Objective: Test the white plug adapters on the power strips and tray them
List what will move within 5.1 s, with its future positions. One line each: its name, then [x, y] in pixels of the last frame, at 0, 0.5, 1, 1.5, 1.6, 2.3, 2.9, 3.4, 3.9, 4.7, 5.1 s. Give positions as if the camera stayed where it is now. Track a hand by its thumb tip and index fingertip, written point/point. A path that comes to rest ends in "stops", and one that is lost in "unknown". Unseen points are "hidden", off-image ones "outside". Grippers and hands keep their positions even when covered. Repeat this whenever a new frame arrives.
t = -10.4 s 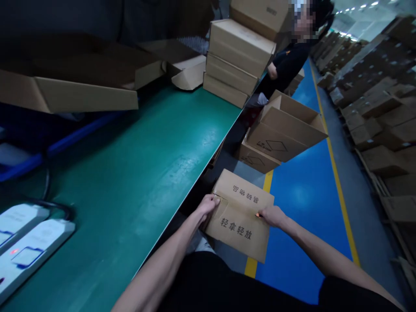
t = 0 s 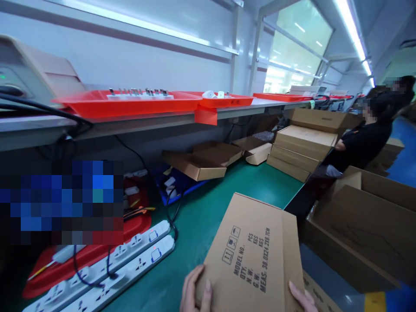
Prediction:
flat cardboard box of white adapters: [255, 258] [243, 242] [236, 234] [238, 231] [240, 238] [238, 236] [238, 235] [233, 235] [227, 232] stops
left hand: [205, 274]/[203, 261] [202, 254]/[193, 226] [193, 214]/[185, 200] [224, 190]/[217, 180] [232, 187]/[225, 178] [198, 191]/[201, 194] [199, 200]/[191, 197] [201, 195]/[194, 191] [190, 252]/[182, 231] [169, 299]/[167, 274] outside/[179, 294]

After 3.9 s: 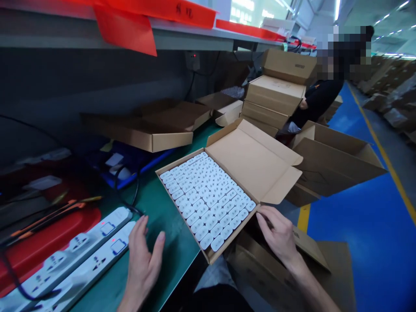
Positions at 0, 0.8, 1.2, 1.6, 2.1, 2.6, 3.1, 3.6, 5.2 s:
bunch of white plug adapters: hidden hidden [208, 244] [172, 290] outside outside outside [138, 294] hidden
left hand: [163, 231]/[147, 213] [148, 278]/[139, 258] [160, 296]/[157, 274] [168, 299]/[172, 274] outside/[115, 304] outside/[114, 290] outside/[122, 293] outside/[131, 275] unknown
right hand: [259, 212]/[257, 213] [244, 207]/[249, 211] [215, 245]/[213, 249] [188, 270]/[181, 262] [209, 245]/[194, 236] outside [194, 219]/[170, 202] [193, 211]/[176, 200] unknown

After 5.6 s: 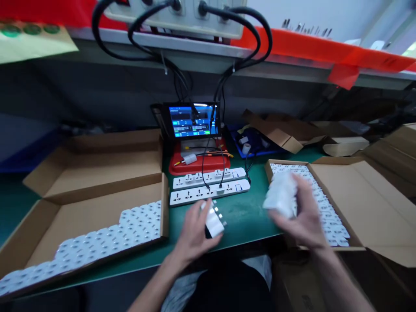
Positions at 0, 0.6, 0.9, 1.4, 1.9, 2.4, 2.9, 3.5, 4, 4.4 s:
bunch of white plug adapters: [213, 219] [211, 230] [219, 233] [218, 234] [216, 235] [202, 230] [192, 229] [204, 219] stops
bunch of white plug adapters: hidden [225, 225] [233, 229] [233, 229] [232, 230] [224, 224] [229, 217] stops
left hand: [216, 229]/[207, 199] [215, 247]/[210, 205] [224, 248]/[214, 205] [226, 250]/[209, 206] [223, 251]/[205, 208] [206, 247]/[198, 205] [194, 246]/[193, 203] [208, 244]/[216, 238] [182, 191]/[187, 187] [185, 195]/[189, 192]

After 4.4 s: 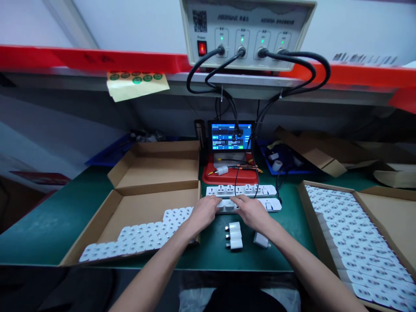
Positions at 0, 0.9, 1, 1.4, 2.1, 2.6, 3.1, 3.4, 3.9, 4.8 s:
white plug adapter: [251, 207] [251, 207] hidden hidden hidden hidden [253, 200] [224, 203] [157, 214] hidden
white plug adapter: hidden hidden hidden hidden hidden hidden hidden hidden [263, 221] [262, 205]
thin black test cable: [235, 182] [238, 187] [238, 189] [221, 180] [222, 180] [226, 182] stops
thin black test cable: [258, 182] [260, 183] [254, 183] [241, 180] [241, 180] [240, 181] stops
left hand: [218, 207]/[222, 205] [241, 200]/[237, 204] [239, 213]/[236, 215] [218, 201]/[218, 204] [219, 199]/[219, 204] [220, 202]/[220, 204] [241, 217]/[242, 203] [221, 205]/[223, 196] [161, 208]/[163, 213] [245, 242]/[249, 240]
right hand: [239, 208]/[232, 201] [250, 201]/[249, 201] [245, 201]/[244, 202] [232, 201]/[230, 203] [232, 202]/[231, 204] [235, 204]/[234, 201] [251, 205]/[248, 200] [253, 213]/[249, 201] [261, 221]/[258, 219] [266, 208]/[259, 203]

